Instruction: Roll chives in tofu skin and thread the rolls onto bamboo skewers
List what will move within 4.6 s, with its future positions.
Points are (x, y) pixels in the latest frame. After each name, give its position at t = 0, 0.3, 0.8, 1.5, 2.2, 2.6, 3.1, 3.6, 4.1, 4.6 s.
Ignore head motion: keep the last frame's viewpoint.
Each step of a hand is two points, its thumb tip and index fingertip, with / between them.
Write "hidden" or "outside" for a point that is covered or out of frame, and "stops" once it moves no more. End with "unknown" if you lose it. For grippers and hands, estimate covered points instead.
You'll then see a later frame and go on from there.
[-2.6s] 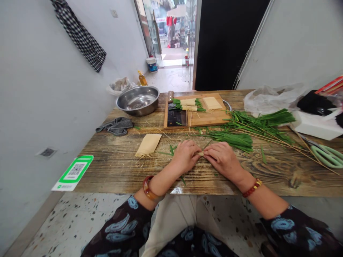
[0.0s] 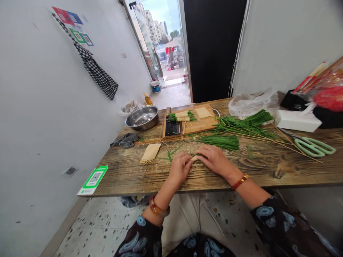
bamboo skewer: hidden hidden hidden hidden hidden hidden (227, 157) (210, 181) (207, 181) (206, 178)
right hand: (199, 156)/(196, 154) (236, 149)/(231, 144) (304, 147)/(298, 142) (261, 138)/(257, 136) (248, 139)/(248, 139) (252, 134)/(250, 134) (241, 169)/(235, 161) (220, 202)/(214, 187) (216, 198)/(209, 184) (216, 198)/(209, 185)

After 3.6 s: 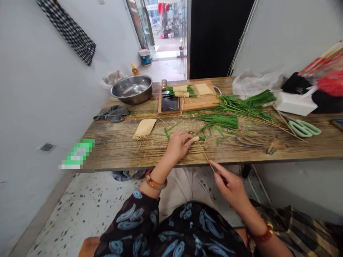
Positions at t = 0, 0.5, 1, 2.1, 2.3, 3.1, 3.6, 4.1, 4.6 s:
tofu skin chive roll: (194, 139) (193, 140) (194, 140) (195, 148) (193, 150) (185, 155) (196, 152) (199, 147) (196, 144)
bamboo skewer: (207, 157) (204, 157) (203, 155) (194, 132) (197, 130) hidden hidden hidden (220, 131)
left hand: (194, 141)/(194, 141) (194, 140)/(193, 141) (194, 140)/(194, 141) (191, 153)/(193, 151) (192, 153)/(194, 153) (192, 143)/(193, 152) (199, 155)/(195, 153) (201, 152)/(195, 150) (197, 148)/(196, 146)
right hand: (216, 175)/(210, 162) (213, 171)/(206, 159) (212, 172)/(206, 160) (197, 139)/(194, 145) (192, 148)/(190, 146) (196, 153)/(192, 152) (198, 155)/(192, 150) (199, 148)/(196, 146) (223, 151)/(215, 139)

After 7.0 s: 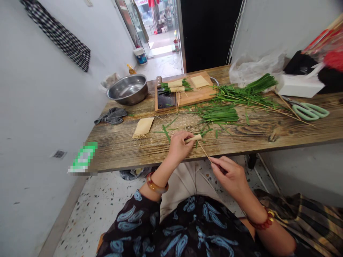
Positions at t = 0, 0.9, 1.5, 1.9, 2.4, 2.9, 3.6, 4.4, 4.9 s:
tofu skin chive roll: (194, 138) (195, 139) (195, 141) (194, 143) (191, 144) (195, 138) (195, 129) (194, 133) (215, 125)
bamboo skewer: (206, 153) (206, 154) (204, 154) (206, 157) (205, 156) (204, 151) (215, 160) (216, 168) (227, 124)
left hand: (192, 141)/(194, 139) (193, 142)/(194, 141) (193, 144)/(196, 143) (194, 146)/(193, 141) (195, 148)/(194, 144) (194, 140)/(196, 140) (193, 131)/(193, 132) (172, 130)/(174, 130) (144, 134)/(144, 131)
right hand: (214, 165)/(208, 159) (213, 162)/(208, 162) (209, 159)/(206, 163) (209, 165)/(208, 160) (212, 167)/(209, 158) (213, 162)/(204, 155) (210, 141)/(204, 138) (206, 142)/(206, 141) (227, 128)/(228, 129)

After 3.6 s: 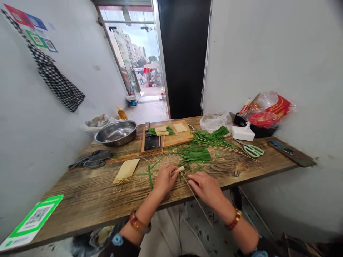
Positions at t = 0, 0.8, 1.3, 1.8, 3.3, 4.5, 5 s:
tofu skin chive roll: (179, 170) (180, 175) (198, 165) stops
bamboo skewer: (197, 201) (192, 206) (200, 165) (210, 174) stops
square tofu skin sheet: hidden hidden hidden hidden (160, 173) (163, 174) (169, 165)
left hand: (177, 172)/(178, 173) (159, 172)/(161, 172) (131, 178)/(131, 175) (127, 173)/(129, 176) (160, 182)/(162, 184) (161, 180)/(162, 180) (142, 173)/(142, 174)
right hand: (192, 180)/(187, 178) (189, 182)/(189, 181) (205, 168)/(206, 168) (202, 176)/(200, 174) (173, 181)/(170, 180) (164, 175)/(166, 176) (176, 159)/(178, 160)

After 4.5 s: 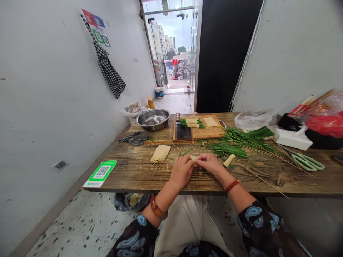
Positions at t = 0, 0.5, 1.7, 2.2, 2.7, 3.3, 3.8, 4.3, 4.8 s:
square tofu skin sheet: (194, 161) (201, 154) (198, 163) stops
square tofu skin sheet: hidden (183, 160) (161, 151) stops
small bunch of cut chives: hidden hidden hidden hidden hidden hidden hidden (240, 144) (221, 143)
left hand: (192, 166)/(193, 166) (176, 155)/(176, 156) (199, 174)/(200, 172) (199, 174)/(200, 172) (199, 174)/(200, 172) (199, 174)/(200, 172) (199, 174)/(200, 172) (199, 174)/(201, 171) (196, 169)/(198, 164)
right hand: (195, 162)/(196, 164) (209, 150)/(210, 151) (240, 153)/(236, 148) (240, 150)/(240, 151) (241, 149)/(242, 150) (243, 148)/(243, 148) (244, 149)/(242, 147) (248, 145)/(245, 145) (227, 146)/(230, 153)

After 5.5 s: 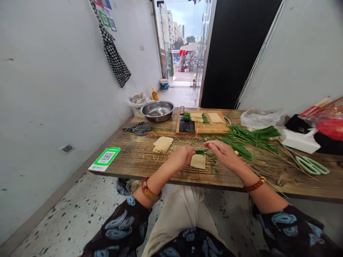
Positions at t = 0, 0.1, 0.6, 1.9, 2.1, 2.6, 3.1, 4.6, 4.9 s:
small bunch of cut chives: (200, 151) (201, 151) (201, 155) (192, 160) (193, 157) (193, 150) (191, 161) (198, 160) (200, 162)
left hand: (195, 152)/(194, 157) (196, 152)/(194, 157) (198, 156)/(200, 158) (186, 153)/(187, 150) (185, 153)/(187, 156) (197, 158)/(200, 156) (194, 155)/(194, 158) (196, 159)/(197, 161) (196, 161)/(200, 162)
right hand: (208, 146)/(202, 147) (207, 149)/(201, 145) (205, 157)/(200, 156) (203, 164)/(200, 163) (205, 160)/(201, 158) (205, 156)/(200, 153) (198, 165)/(194, 164) (203, 161)/(200, 161) (205, 164)/(202, 163)

